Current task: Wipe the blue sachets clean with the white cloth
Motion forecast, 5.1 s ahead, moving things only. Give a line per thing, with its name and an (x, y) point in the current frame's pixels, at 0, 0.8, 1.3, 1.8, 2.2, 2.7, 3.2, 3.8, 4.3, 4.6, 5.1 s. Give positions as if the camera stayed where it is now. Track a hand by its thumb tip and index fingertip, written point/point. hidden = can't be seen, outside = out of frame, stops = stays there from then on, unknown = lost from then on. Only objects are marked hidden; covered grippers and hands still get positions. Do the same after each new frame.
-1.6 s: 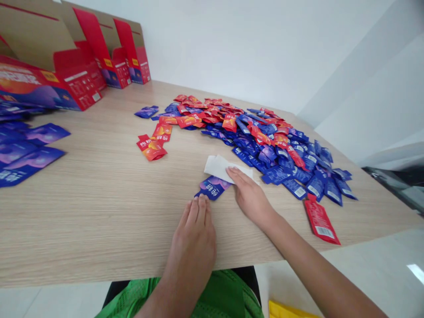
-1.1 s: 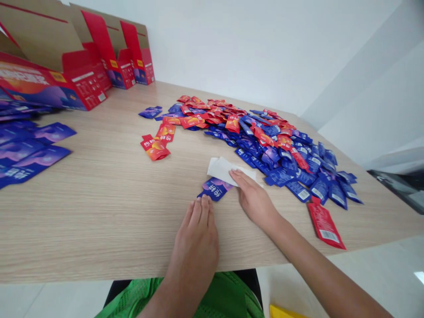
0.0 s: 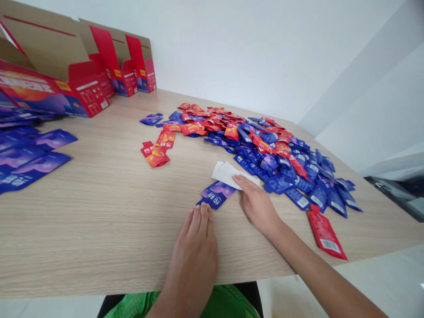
white cloth: (235, 176) (228, 180) (237, 175) (239, 175) (247, 175) (241, 175) (245, 175) (249, 179) (253, 181) (241, 187) (213, 201)
left hand: (209, 237)/(211, 213) (209, 236)/(211, 211) (208, 236)/(211, 210) (207, 237)/(210, 212) (207, 238)/(210, 212) (207, 238)/(211, 212) (207, 225)/(209, 205) (216, 209)/(212, 192) (204, 197)/(207, 200) (203, 221)/(206, 203) (215, 243)/(215, 216)
right hand: (244, 194)/(227, 176) (243, 199)/(223, 182) (246, 196)/(229, 179) (248, 194)/(231, 180) (247, 193)/(230, 179) (246, 193)/(231, 178) (252, 191)/(237, 178) (261, 187)/(250, 176) (264, 185)/(260, 174) (253, 196)/(245, 183) (221, 220)/(204, 205)

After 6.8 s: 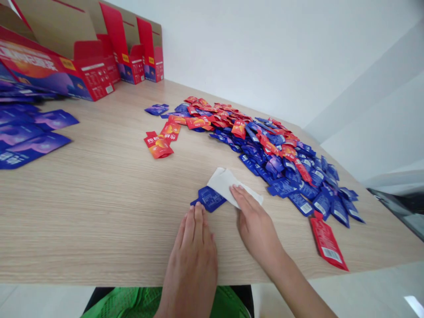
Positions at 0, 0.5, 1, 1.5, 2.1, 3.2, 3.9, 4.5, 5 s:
white cloth: (233, 188) (221, 187) (216, 187) (211, 193) (217, 190) (223, 185) (235, 180) (221, 181) (217, 190)
blue sachet: (213, 196) (211, 199) (208, 203) (213, 194) (207, 205) (210, 197) (212, 194) (210, 197) (205, 203)
right hand: (245, 211)/(230, 189) (236, 209)/(217, 187) (235, 208)/(213, 188) (232, 212)/(208, 192) (237, 211)/(214, 190) (241, 204)/(220, 185) (247, 198)/(229, 181) (235, 200)/(215, 184) (232, 205)/(209, 190)

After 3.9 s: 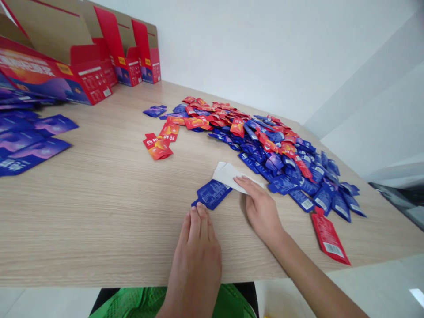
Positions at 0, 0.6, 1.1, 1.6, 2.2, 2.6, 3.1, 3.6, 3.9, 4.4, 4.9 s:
white cloth: (236, 178) (222, 180) (217, 189) (211, 191) (214, 186) (208, 192) (206, 192) (210, 189) (228, 179) (221, 182) (216, 184)
blue sachet: (213, 193) (211, 196) (206, 203) (214, 188) (208, 201) (214, 185) (213, 185) (209, 193) (213, 195) (212, 196) (210, 199)
right hand: (248, 196)/(230, 180) (236, 198)/(215, 183) (233, 204)/(210, 189) (230, 209)/(205, 194) (233, 204)/(210, 188) (231, 205)/(206, 191) (229, 203)/(204, 191) (232, 201)/(208, 190) (239, 195)/(220, 182) (240, 197)/(220, 183) (235, 201)/(214, 187)

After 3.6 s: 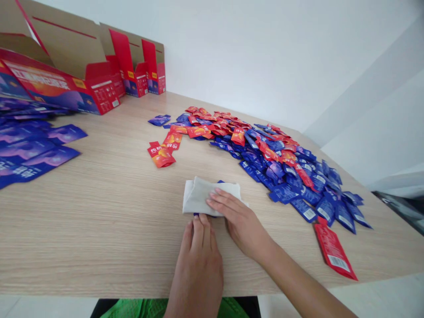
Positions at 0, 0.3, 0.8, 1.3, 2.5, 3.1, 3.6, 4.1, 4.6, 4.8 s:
white cloth: (212, 198) (229, 187) (223, 191) (218, 193) (240, 184) (240, 187) stops
blue sachet: (211, 201) (215, 203) (214, 205) (212, 208) (220, 197) (182, 189) (116, 178) (49, 158) (22, 147) (23, 148)
left hand: (212, 249)/(209, 221) (214, 249)/(210, 221) (213, 249)/(211, 221) (213, 249)/(210, 222) (214, 214)/(213, 199) (160, 186)/(166, 192) (135, 191)/(141, 180) (57, 178)/(74, 166) (51, 170)/(49, 157) (34, 173)/(40, 157)
right hand: (233, 210)/(210, 198) (241, 204)/(222, 190) (241, 206)/(222, 192) (236, 210)/(216, 196) (256, 198)/(243, 184) (256, 197)/(245, 187) (255, 198)/(244, 189) stops

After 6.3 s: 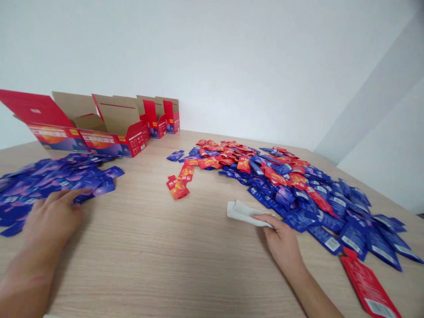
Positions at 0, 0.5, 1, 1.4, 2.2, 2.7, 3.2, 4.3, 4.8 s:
white cloth: (250, 215) (246, 218) (248, 220) (241, 236) (246, 243) (242, 231) (248, 235) (221, 243) (259, 242)
blue sachet: hidden hidden (260, 194) (247, 203) (243, 209) (216, 242) (224, 259) (240, 251) (246, 248)
right hand: (266, 229)/(251, 218) (257, 221)/(248, 217) (260, 202)/(259, 199) (250, 210)/(248, 204) (248, 213)/(243, 211) (231, 245)/(234, 245) (244, 253)/(236, 231) (231, 266)/(211, 237) (268, 268)/(248, 236)

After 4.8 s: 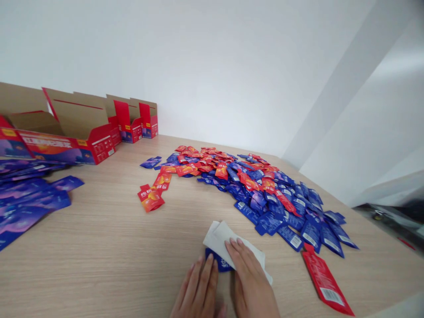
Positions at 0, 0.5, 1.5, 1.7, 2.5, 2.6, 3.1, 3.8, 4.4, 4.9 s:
white cloth: (235, 249) (257, 251) (234, 254) (262, 255) (228, 253) (219, 256) (231, 251) (220, 253) (220, 257) (238, 253)
blue sachet: (222, 258) (228, 257) (223, 259) (227, 255) (224, 256) (229, 250) (221, 259) (228, 247) (228, 246) (221, 257)
left hand: (207, 292)/(214, 262) (218, 302)/(216, 265) (220, 302)/(213, 266) (221, 302)/(214, 263) (218, 304)/(217, 266) (217, 305)/(216, 267) (217, 302)/(215, 266) (217, 301)/(213, 269) (216, 303)/(213, 272) (216, 300)/(213, 267)
right hand: (243, 275)/(225, 245) (263, 273)/(250, 243) (246, 288)/(225, 249) (268, 278)/(252, 247) (243, 283)/(226, 249) (236, 288)/(213, 251) (245, 281)/(226, 248) (237, 284)/(214, 250) (240, 285)/(216, 251) (252, 276)/(233, 248)

